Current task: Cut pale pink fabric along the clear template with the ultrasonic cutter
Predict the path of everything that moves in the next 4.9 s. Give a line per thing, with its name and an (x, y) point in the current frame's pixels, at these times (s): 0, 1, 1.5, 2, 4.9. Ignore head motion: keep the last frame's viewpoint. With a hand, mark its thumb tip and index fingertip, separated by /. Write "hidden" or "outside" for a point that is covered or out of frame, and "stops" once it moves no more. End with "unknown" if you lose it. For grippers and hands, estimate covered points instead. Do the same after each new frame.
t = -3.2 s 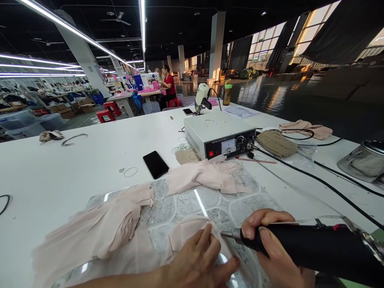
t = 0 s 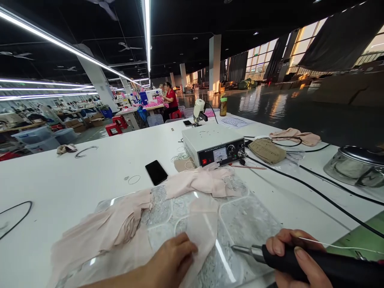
black handheld ultrasonic cutter: (318, 266) (282, 210) (277, 207) (276, 207) hidden
pale pink fabric piece: (199, 236) (201, 244) (202, 243) stops
left hand: (188, 263)/(198, 260) (205, 225)/(210, 224) (204, 221)/(210, 222) (208, 214)/(212, 214) (209, 220)/(208, 222)
right hand: (296, 245)/(299, 243) (256, 196)/(262, 194) (255, 195)/(260, 193) (253, 194)/(258, 192) unknown

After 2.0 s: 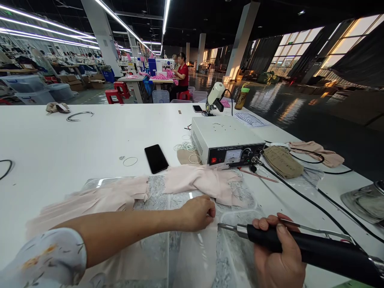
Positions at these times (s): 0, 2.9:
left hand: (208, 219)/(212, 219) (209, 227)/(205, 227)

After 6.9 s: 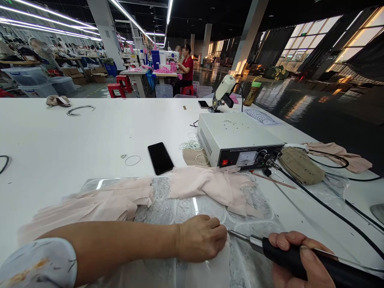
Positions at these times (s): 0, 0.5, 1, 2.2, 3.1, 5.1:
black handheld ultrasonic cutter: (307, 264) (315, 267) (318, 269) (315, 270) (315, 272) hidden
left hand: (221, 239)/(218, 238) (222, 239)/(222, 236) (223, 240)/(225, 236) (221, 240)/(221, 237) (208, 250)/(212, 244) (216, 260)/(219, 254)
right hand: (298, 241)/(304, 247) (306, 247)/(314, 248) (301, 244)/(309, 247) (299, 247)/(308, 249) (288, 245)/(297, 247) unknown

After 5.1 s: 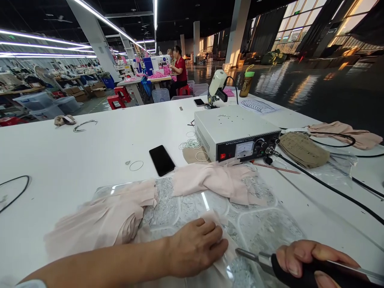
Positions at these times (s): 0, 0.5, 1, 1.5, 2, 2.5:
black handheld ultrasonic cutter: hidden hidden (296, 258) (292, 253) (336, 260) (357, 255)
pale pink fabric piece: (215, 258) (213, 259) (214, 260) (215, 259) (227, 266) (228, 266)
left hand: (220, 248)/(224, 243) (220, 248)/(223, 243) (219, 249)/(221, 244) (220, 250)/(219, 247) (234, 286)/(229, 278) (224, 271)/(231, 259)

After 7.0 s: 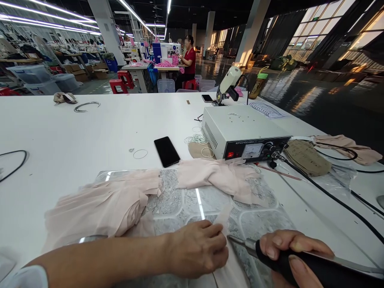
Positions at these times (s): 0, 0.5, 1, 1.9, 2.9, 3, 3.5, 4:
black handheld ultrasonic cutter: (307, 266) (316, 261) (318, 262) (311, 255) (306, 246) (304, 246) (307, 241) (305, 242)
pale pink fabric piece: (225, 260) (226, 258) (226, 258) (225, 254) stops
right hand: (285, 246)/(294, 258) (293, 238)/(301, 244) (289, 239)/(296, 242) (285, 233)/(289, 239) (279, 225)/(285, 230) (277, 223)/(283, 231) (285, 222)/(291, 226) (276, 219)/(283, 226)

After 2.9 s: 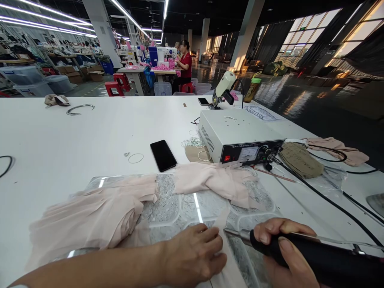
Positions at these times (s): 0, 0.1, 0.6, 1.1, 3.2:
black handheld ultrasonic cutter: (306, 255) (305, 255) (307, 250) (306, 250) outside
pale pink fabric piece: (223, 261) (223, 261) (224, 260) (225, 261) outside
left hand: (218, 262)/(216, 259) (218, 262)/(216, 259) (218, 263)/(218, 258) (219, 262)/(219, 258) outside
right hand: (278, 231)/(284, 237) (277, 230)/(282, 238) (284, 229)/(290, 232) (275, 226)/(282, 232) unknown

